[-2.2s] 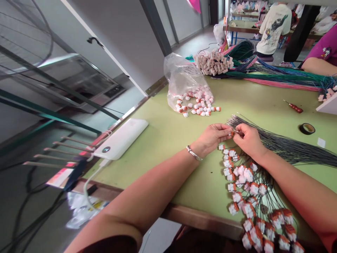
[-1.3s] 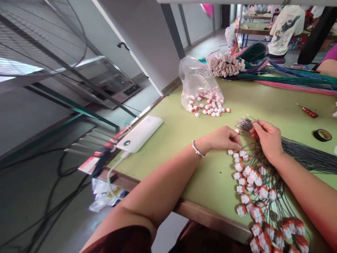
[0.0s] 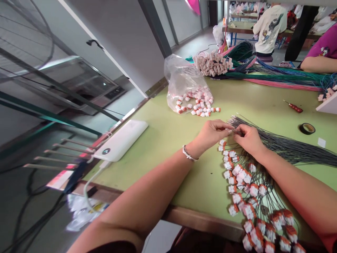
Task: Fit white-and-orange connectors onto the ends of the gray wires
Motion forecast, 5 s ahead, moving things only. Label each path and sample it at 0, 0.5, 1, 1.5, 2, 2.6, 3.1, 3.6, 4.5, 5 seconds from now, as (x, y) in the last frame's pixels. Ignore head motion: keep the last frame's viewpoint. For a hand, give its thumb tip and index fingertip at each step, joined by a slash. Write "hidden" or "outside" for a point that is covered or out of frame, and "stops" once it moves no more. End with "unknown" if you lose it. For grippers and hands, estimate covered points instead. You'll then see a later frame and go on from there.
white-and-orange connector: (232, 130) (229, 129) (230, 129) (232, 130) (231, 130) (232, 132) (232, 131) (233, 131) (232, 156) (222, 141)
left hand: (232, 132)/(235, 130) (229, 129)/(231, 125) (229, 129)/(231, 126) (233, 132)/(233, 130) (231, 129)/(229, 130) (234, 131)/(232, 130) (232, 131)/(231, 129) (233, 133)/(232, 130) (230, 150)/(232, 151) (207, 117)/(209, 117)
right hand: (234, 136)/(237, 137) (238, 130)/(238, 133) (238, 130)/(239, 133) (236, 132)/(237, 134) (237, 132)/(238, 133) (236, 134)/(238, 135) (235, 132)/(236, 134) (237, 133)/(238, 134) (239, 124)/(237, 124) (238, 134)/(238, 132)

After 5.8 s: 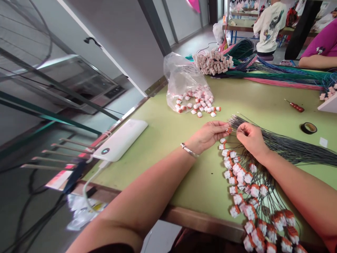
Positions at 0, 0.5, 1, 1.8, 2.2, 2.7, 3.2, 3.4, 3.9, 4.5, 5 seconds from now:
white-and-orange connector: (229, 130) (232, 131) (234, 131) (234, 133) (233, 154) (223, 141) stops
white-and-orange connector: (213, 114) (213, 114) (213, 114) (213, 114) (213, 114) (214, 116) (229, 127) (230, 129) (233, 131) (235, 132) (232, 131)
left hand: (228, 127)/(229, 127) (234, 132)/(230, 131) (237, 132)/(231, 131) (238, 133)/(232, 133) (233, 146)/(232, 145) (215, 120)/(219, 122) (228, 129)/(231, 125) (229, 130)/(232, 126) (233, 130)/(230, 130) (235, 135)/(234, 133) (233, 132)/(231, 130)
right hand: (238, 134)/(239, 135) (238, 134)/(239, 135) (239, 134)/(240, 134) (236, 135)/(238, 136) (236, 128)/(236, 129) (236, 132)/(233, 129) (238, 131)/(237, 134) (238, 133)/(239, 135) (238, 135)/(239, 136) (237, 135)/(239, 137) (238, 133)/(239, 134)

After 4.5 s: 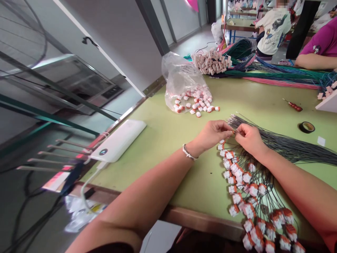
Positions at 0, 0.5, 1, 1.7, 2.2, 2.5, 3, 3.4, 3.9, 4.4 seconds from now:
white-and-orange connector: (234, 131) (231, 131) (233, 133) (222, 135) (222, 135) hidden hidden hidden hidden hidden
white-and-orange connector: (199, 114) (199, 114) (199, 114) (213, 120) (225, 125) (229, 128) (232, 130) stops
left hand: (233, 134)/(232, 133) (232, 131)/(230, 129) (235, 134)/(233, 133) (202, 116)/(203, 113) (225, 125)/(225, 123) (228, 129)/(230, 125) (232, 132)/(233, 129) stops

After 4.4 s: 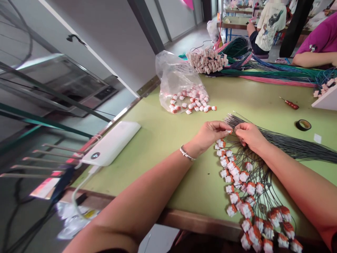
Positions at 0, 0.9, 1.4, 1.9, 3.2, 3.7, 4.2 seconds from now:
white-and-orange connector: (231, 131) (219, 144) hidden hidden hidden hidden hidden
left hand: (231, 134)/(231, 131) (224, 137)/(222, 142) (226, 135)/(225, 135) (225, 124)/(225, 119) (231, 132)/(234, 130) (222, 131)/(220, 124) (224, 127)/(226, 129)
right hand: (235, 134)/(237, 134) (234, 132)/(234, 128) (233, 135)/(234, 134) (233, 126)/(235, 129) (238, 130)/(237, 129) (234, 133)/(236, 132) (230, 132)/(231, 131)

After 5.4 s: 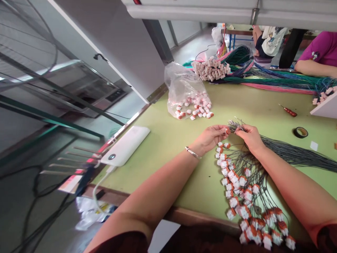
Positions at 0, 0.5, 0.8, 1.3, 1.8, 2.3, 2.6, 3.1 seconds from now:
white-and-orange connector: (227, 131) (229, 132) (229, 132) (231, 133) (233, 133) (231, 141) (227, 146) (227, 146)
left hand: (226, 130)/(228, 129) (230, 132)/(229, 131) (229, 131)/(228, 130) (232, 134)/(229, 133) (232, 133)/(230, 132) (235, 144)/(234, 144) (218, 123)/(219, 123) (209, 120)/(212, 121)

